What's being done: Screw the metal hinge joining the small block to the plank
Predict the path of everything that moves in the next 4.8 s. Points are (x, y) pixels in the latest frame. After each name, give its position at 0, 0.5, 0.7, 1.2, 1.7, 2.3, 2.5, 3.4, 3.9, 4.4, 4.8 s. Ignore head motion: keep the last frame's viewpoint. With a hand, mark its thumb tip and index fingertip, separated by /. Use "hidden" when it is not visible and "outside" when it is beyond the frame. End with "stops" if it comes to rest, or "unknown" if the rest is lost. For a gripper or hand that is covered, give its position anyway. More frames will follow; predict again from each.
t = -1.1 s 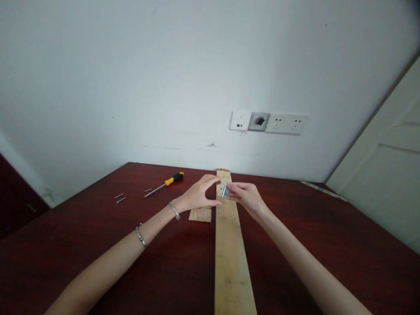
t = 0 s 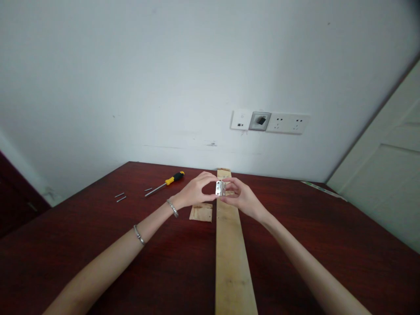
small metal hinge: (220, 188) (219, 198) (215, 208) (215, 213) stops
left hand: (217, 196)/(221, 183) (216, 206)/(219, 195) (211, 216)/(212, 205) (212, 221)/(213, 210) (212, 220)/(212, 210) (213, 221)/(213, 210) (213, 222)/(214, 210) stops
right hand: (221, 199)/(222, 183) (221, 207)/(221, 195) (217, 215)/(218, 205) (220, 221)/(218, 210) stops

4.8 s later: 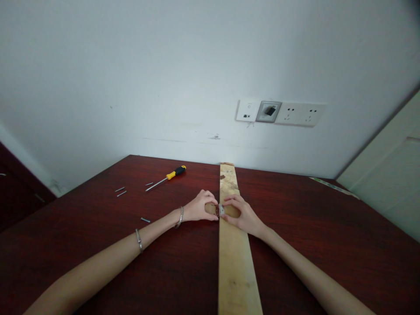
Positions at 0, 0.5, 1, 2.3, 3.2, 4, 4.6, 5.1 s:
left hand: (217, 222)/(218, 208) (217, 221)/(218, 208) (213, 224)/(220, 200) (207, 226)/(211, 205) stops

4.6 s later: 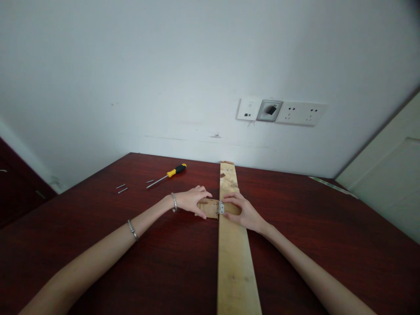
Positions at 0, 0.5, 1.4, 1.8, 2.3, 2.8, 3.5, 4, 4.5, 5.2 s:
silver screw: (145, 217) (145, 217) (145, 217) (145, 217) (145, 217) (145, 217) (145, 217) (149, 219) (152, 216) (210, 170)
left hand: (206, 222)/(213, 199) (206, 221)/(213, 199) (205, 221)/(213, 199) (204, 221)/(212, 198) (208, 200)/(211, 191) (183, 171)/(184, 171) (144, 217)/(146, 214) (149, 219)/(148, 219) (149, 216)/(150, 217) (210, 167)/(209, 168)
right hand: (224, 214)/(221, 204) (223, 213)/(221, 203) (224, 213)/(221, 203) (224, 214)/(221, 203) (233, 200)/(228, 195) (236, 198)/(232, 195) (233, 202)/(230, 200) (233, 202)/(229, 201) (234, 200)/(230, 199) (224, 186)/(220, 180)

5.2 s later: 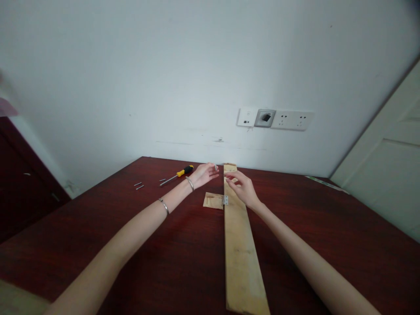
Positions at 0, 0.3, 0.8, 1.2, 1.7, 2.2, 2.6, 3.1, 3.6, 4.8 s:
silver screw: (216, 167) (224, 174) (230, 175) (228, 187) (226, 194) (226, 195) (226, 195) (226, 196) (225, 197) hidden
left hand: (215, 166)/(215, 167) (223, 171)/(226, 172) (226, 174)/(228, 177) (208, 172)/(212, 172) (204, 174)/(207, 173) (203, 175)/(208, 173) (203, 175)/(208, 173) (203, 176)/(207, 174) (204, 176)/(208, 174) (200, 172)/(202, 172)
right hand: (228, 180)/(224, 176) (228, 177)/(224, 173) (229, 176)/(226, 175) (227, 186)/(226, 188) (226, 191)/(225, 194) (225, 192)/(225, 195) (225, 194)/(225, 195) (225, 194)/(225, 196) (225, 195)/(225, 197) (237, 186)/(234, 188)

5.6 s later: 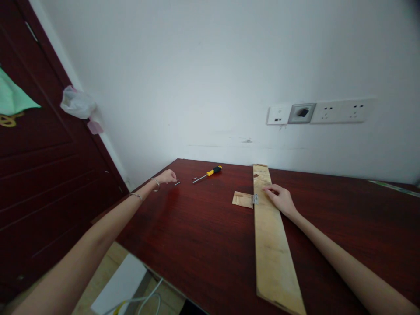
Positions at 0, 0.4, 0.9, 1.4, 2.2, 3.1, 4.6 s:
silver screw: (177, 184) (177, 184) (177, 183) (177, 183) (224, 166) (256, 177) (257, 199)
left hand: (177, 182)/(176, 182) (175, 186)/(174, 186) (175, 186)/(175, 185) (175, 186)/(175, 185) (225, 167)/(225, 169) (257, 181)/(257, 183) (230, 173)/(230, 174)
right hand: (266, 190)/(263, 191) (266, 191)/(262, 192) (266, 191)/(262, 192) (266, 191)/(262, 192) (266, 189)/(262, 191) (260, 178)/(257, 178) (256, 198)/(256, 199)

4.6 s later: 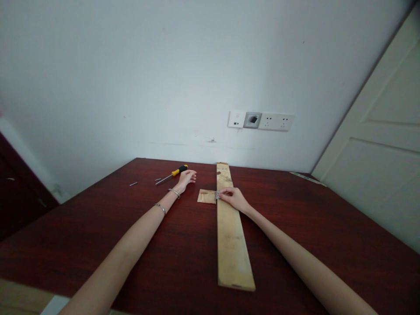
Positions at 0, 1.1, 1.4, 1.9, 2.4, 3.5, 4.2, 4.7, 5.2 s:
silver screw: (133, 184) (133, 184) (133, 184) (133, 184) (134, 185) (189, 158) (219, 169) (222, 172) (221, 175)
left hand: (195, 173)/(196, 173) (196, 174)/(196, 174) (196, 172)/(196, 173) (154, 172)/(155, 171) (131, 187)/(130, 187) (188, 161)/(189, 163) (218, 169)/(218, 170) (223, 174)/(223, 174) (218, 190)/(219, 183)
right hand: (219, 194)/(218, 195) (226, 192)/(223, 192) (235, 185)/(233, 187) (235, 186)/(233, 188) (234, 187)/(232, 189) (232, 186)/(231, 189) (219, 173)/(217, 172) (221, 173)/(220, 172) (221, 176)/(220, 178)

